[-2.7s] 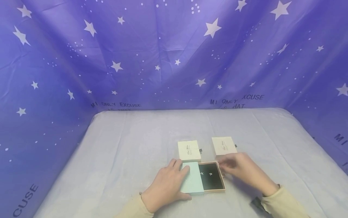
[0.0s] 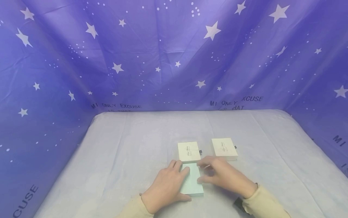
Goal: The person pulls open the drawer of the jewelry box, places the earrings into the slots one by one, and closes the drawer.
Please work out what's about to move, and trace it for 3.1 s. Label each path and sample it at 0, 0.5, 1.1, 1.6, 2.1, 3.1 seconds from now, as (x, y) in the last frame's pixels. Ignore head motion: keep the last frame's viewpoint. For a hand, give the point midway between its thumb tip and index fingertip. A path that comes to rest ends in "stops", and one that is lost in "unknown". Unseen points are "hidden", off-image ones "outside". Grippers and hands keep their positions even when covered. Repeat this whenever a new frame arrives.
mint green jewelry box with sliding drawer: (191, 179) (191, 179) (191, 178) (183, 172) (165, 161) (154, 157)
left hand: (193, 188) (193, 188) (193, 187) (186, 178) (168, 167) (158, 160)
right hand: (202, 174) (202, 180) (202, 179) (194, 173) (176, 164) (165, 160)

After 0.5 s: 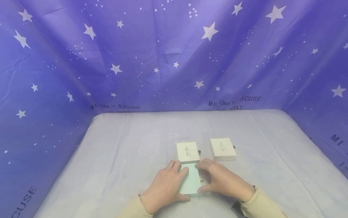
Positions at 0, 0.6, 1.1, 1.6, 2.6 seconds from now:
mint green jewelry box with sliding drawer: (189, 179) (190, 178) (182, 172) (163, 161) (153, 157)
left hand: (192, 188) (192, 187) (184, 179) (167, 168) (157, 160)
right hand: (201, 180) (201, 178) (193, 173) (174, 164) (164, 160)

